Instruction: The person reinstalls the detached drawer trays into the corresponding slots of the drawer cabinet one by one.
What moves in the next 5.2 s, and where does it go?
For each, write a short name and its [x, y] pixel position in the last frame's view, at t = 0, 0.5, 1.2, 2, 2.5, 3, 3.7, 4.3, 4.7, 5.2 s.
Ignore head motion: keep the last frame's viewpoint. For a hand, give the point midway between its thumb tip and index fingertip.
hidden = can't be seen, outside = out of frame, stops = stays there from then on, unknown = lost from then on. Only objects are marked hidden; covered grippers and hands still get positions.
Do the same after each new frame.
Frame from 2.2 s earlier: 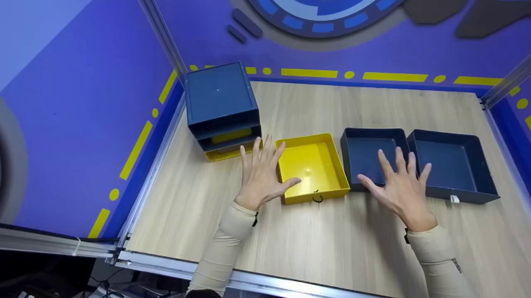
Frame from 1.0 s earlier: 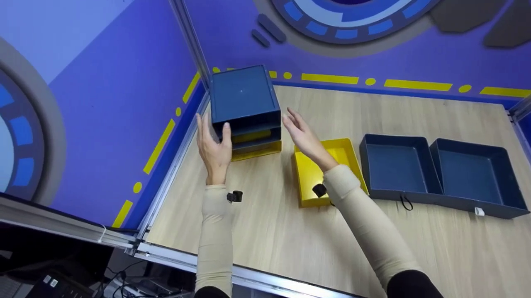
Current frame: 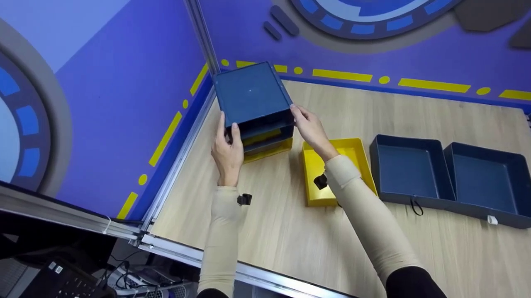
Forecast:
dark blue drawer cabinet with yellow base: [255, 109] [255, 118] [255, 131] stops
dark blue drawer tray with white tab: [490, 183] [490, 183] [490, 183] [490, 183] [490, 183] [490, 183] [492, 182] [502, 182] [511, 177] [510, 169]
left hand: [233, 122] [259, 145] [280, 170] [259, 149] stops
right hand: [295, 108] [301, 110] [301, 113] [401, 155] [486, 197] [497, 212] [487, 216] [501, 220] [509, 216] [515, 211]

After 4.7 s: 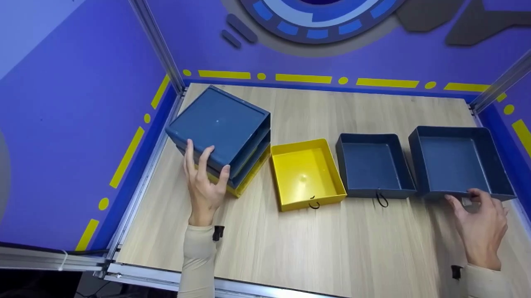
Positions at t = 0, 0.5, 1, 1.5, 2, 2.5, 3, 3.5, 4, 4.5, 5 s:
dark blue drawer tray with white tab: [458, 162] [456, 156] [430, 151] [379, 153] [345, 159] [305, 166] [281, 172] [273, 168] stops
right hand: [461, 198] [464, 193] [444, 190] [401, 189] [371, 193] [335, 198] [315, 202] [305, 197] [305, 202] [305, 197] [307, 195]

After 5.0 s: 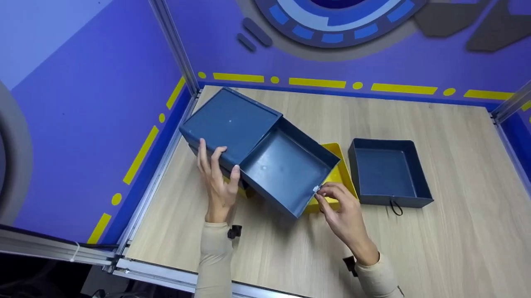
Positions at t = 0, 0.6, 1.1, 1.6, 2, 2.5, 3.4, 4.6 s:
dark blue drawer tray with white tab: [287, 167] [287, 167] [287, 166] [286, 165] [284, 164] [284, 165] [280, 159] [275, 155]
right hand: [319, 199] [319, 200] [319, 197] [319, 194] [315, 191] [313, 189] [303, 182] [293, 175]

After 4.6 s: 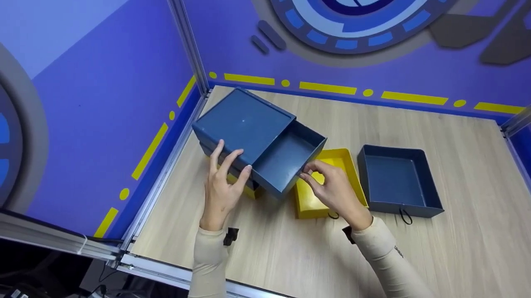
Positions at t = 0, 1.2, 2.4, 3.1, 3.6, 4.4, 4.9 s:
dark blue drawer tray with white tab: [287, 157] [282, 152] [277, 147] stops
right hand: [304, 178] [290, 166] [279, 159] [276, 157] [276, 157] [328, 175] [369, 200]

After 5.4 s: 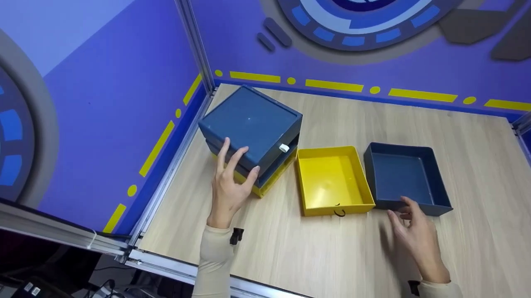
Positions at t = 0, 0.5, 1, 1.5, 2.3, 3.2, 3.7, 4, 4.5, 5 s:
dark blue drawer tray with black loop: [406, 178] [406, 178] [407, 177] [409, 179] [412, 171] [349, 178] [321, 181] [310, 182] [306, 182] [304, 180]
right hand: [396, 206] [407, 207] [408, 207] [414, 209] [418, 204] [368, 213] [345, 214] [336, 212] [333, 212] [333, 207]

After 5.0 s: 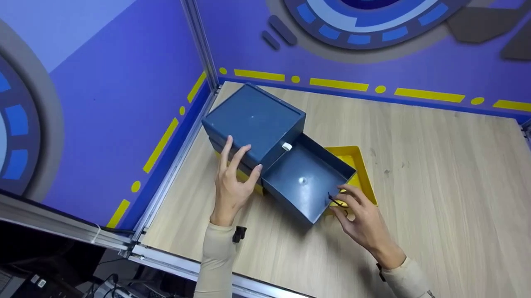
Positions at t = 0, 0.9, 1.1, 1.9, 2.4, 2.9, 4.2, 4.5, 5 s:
dark blue drawer tray with black loop: [306, 179] [304, 176] [303, 175] [300, 173] [299, 172] [297, 170] [288, 162] stops
right hand: [335, 207] [327, 211] [326, 209] [321, 203] [319, 201] [313, 196] [292, 178] [289, 175] [286, 172]

